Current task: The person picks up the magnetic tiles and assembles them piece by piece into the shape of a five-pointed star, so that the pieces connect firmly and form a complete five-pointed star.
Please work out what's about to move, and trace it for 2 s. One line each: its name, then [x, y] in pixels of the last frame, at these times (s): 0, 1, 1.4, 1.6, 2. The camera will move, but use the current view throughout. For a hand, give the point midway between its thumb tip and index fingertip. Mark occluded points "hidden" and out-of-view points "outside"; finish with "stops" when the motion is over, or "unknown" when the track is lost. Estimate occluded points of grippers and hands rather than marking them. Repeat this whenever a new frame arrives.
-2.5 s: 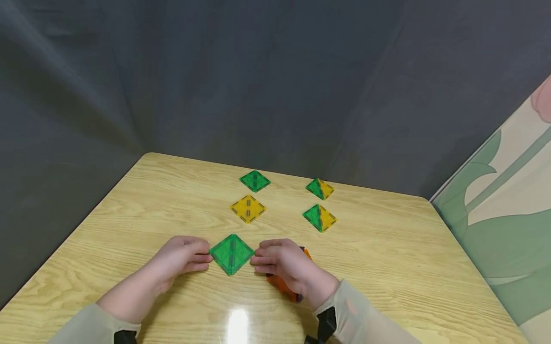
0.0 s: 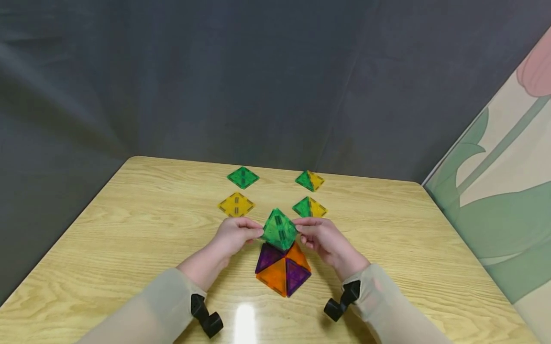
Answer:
left hand: [269, 230] [271, 233] [271, 232] [254, 219] [218, 196]
right hand: [300, 225] [298, 231] [297, 231] [304, 218] [276, 199]

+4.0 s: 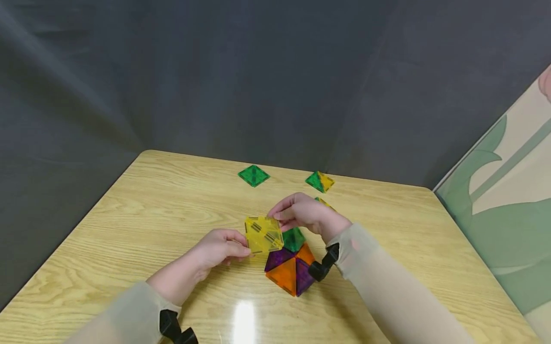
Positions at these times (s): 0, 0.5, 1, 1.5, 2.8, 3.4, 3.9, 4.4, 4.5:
green magnetic tile pair: [294, 240] [294, 240] [294, 240] [294, 240] [290, 238] [292, 231] stops
yellow magnetic tile pair: [263, 234] [271, 249] [273, 249] [272, 250] [272, 253] [264, 233] [262, 224] stops
orange and purple magnetic tile pentagon: [292, 269] [292, 269] [292, 269] [292, 269] [295, 270] [282, 260] [276, 253] stops
left hand: [256, 249] [268, 266] [269, 267] [270, 267] [268, 266] [257, 231] [256, 229] [269, 195] [288, 190]
right hand: [278, 216] [277, 227] [277, 228] [275, 230] [288, 220] [299, 216] [299, 213] [348, 200] [352, 204]

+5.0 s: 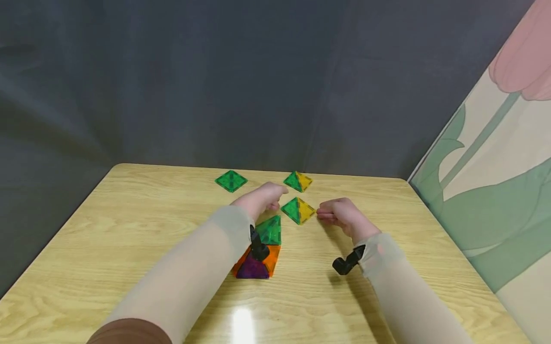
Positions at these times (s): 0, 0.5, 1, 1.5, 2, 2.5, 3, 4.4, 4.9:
green and yellow magnetic tile pair: [299, 210] [301, 213] [299, 216] [300, 213] [290, 246] [280, 261] [278, 259] [268, 256] [275, 250]
left hand: [292, 190] [287, 197] [290, 202] [295, 201] [280, 245] [277, 277] [286, 281] unknown
right hand: [328, 205] [324, 210] [318, 211] [321, 210] [307, 234] [291, 252] [289, 249] [286, 250] [298, 219]

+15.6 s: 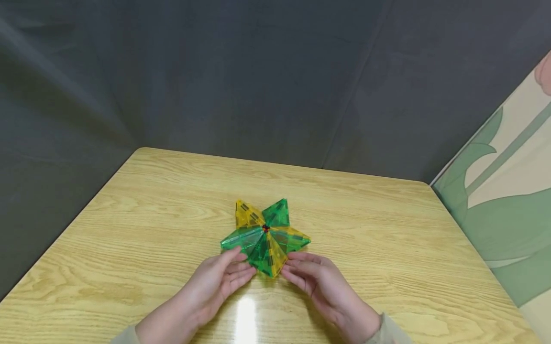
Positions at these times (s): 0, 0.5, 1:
left hand: [248, 253] [230, 249] [232, 241]
right hand: [296, 260] [310, 257] [314, 244]

